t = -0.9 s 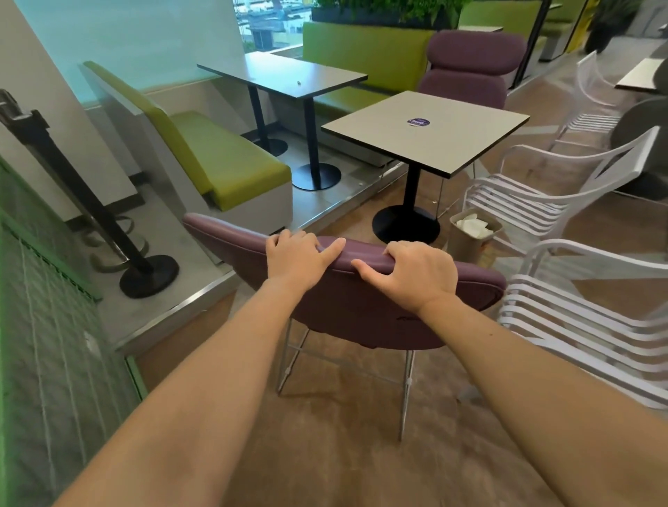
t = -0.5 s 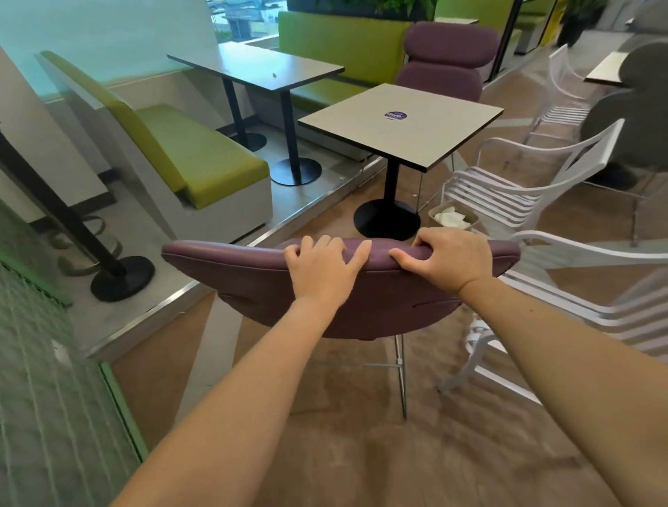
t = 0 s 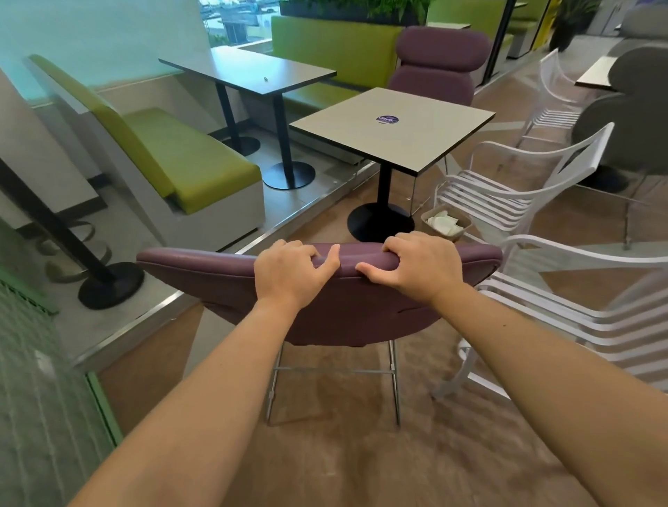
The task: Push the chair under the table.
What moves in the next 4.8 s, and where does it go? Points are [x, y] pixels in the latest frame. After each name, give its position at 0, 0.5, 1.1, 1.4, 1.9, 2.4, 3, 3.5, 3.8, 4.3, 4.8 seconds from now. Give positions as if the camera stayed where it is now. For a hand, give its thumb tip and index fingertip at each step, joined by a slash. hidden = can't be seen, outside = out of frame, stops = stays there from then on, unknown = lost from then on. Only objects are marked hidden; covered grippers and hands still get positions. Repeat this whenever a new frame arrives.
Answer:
purple padded chair with metal legs: [329, 301] [338, 277] [326, 220] [313, 195] [297, 170] [295, 166] [292, 169] [252, 166] [240, 166] [231, 165] [207, 156]
left hand: [334, 245]/[315, 261] [347, 224]/[328, 247] [326, 174]/[316, 194] [308, 155]/[298, 174] [290, 135]/[283, 153] [283, 132]/[278, 146] [299, 135]/[287, 144] [256, 136]/[249, 142] [245, 135]/[246, 141] [217, 128]/[216, 139] [206, 119]/[204, 130]
right hand: [362, 262]/[393, 260] [374, 235]/[401, 234] [350, 182]/[374, 186] [329, 162]/[355, 167] [307, 140]/[331, 146] [299, 135]/[321, 143] [315, 138]/[336, 140] [269, 144]/[296, 148] [255, 145]/[279, 143] [216, 138]/[244, 141] [191, 126]/[220, 133]

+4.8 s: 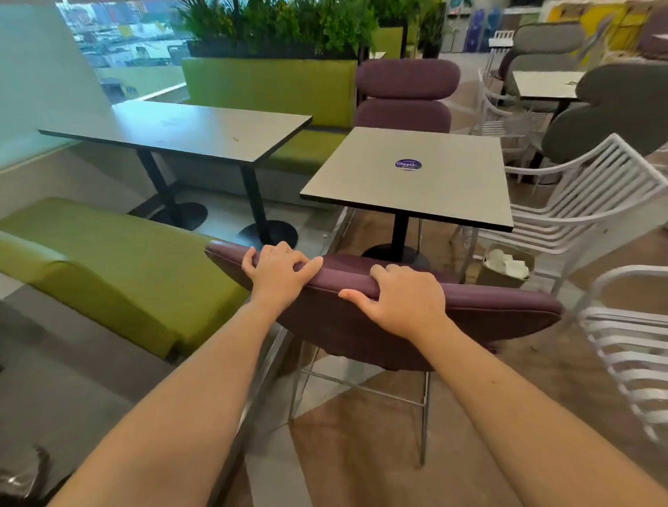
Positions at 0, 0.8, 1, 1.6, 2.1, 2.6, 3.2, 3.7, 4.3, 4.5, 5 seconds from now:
purple padded chair with metal legs: [360, 326] [341, 327] [338, 329] [352, 347] [356, 329] [366, 272] [368, 219] [376, 197] [382, 201] [387, 205] [393, 214]
left hand: [316, 254]/[308, 270] [304, 250]/[297, 267] [293, 263]/[304, 243] [301, 284]/[307, 271] [343, 264]/[331, 280] [359, 218]/[348, 233] [370, 184]/[364, 189] [381, 166]/[370, 169] [377, 164]/[367, 173] [374, 167]/[369, 172] [361, 168]/[357, 164]
right hand: [344, 290]/[373, 278] [367, 296]/[418, 296] [359, 298]/[393, 283] [374, 298]/[397, 300] [365, 294]/[403, 301] [378, 235]/[406, 246] [380, 190]/[406, 202] [391, 170]/[416, 179] [388, 173]/[414, 183] [389, 172]/[414, 182] [383, 170]/[383, 170]

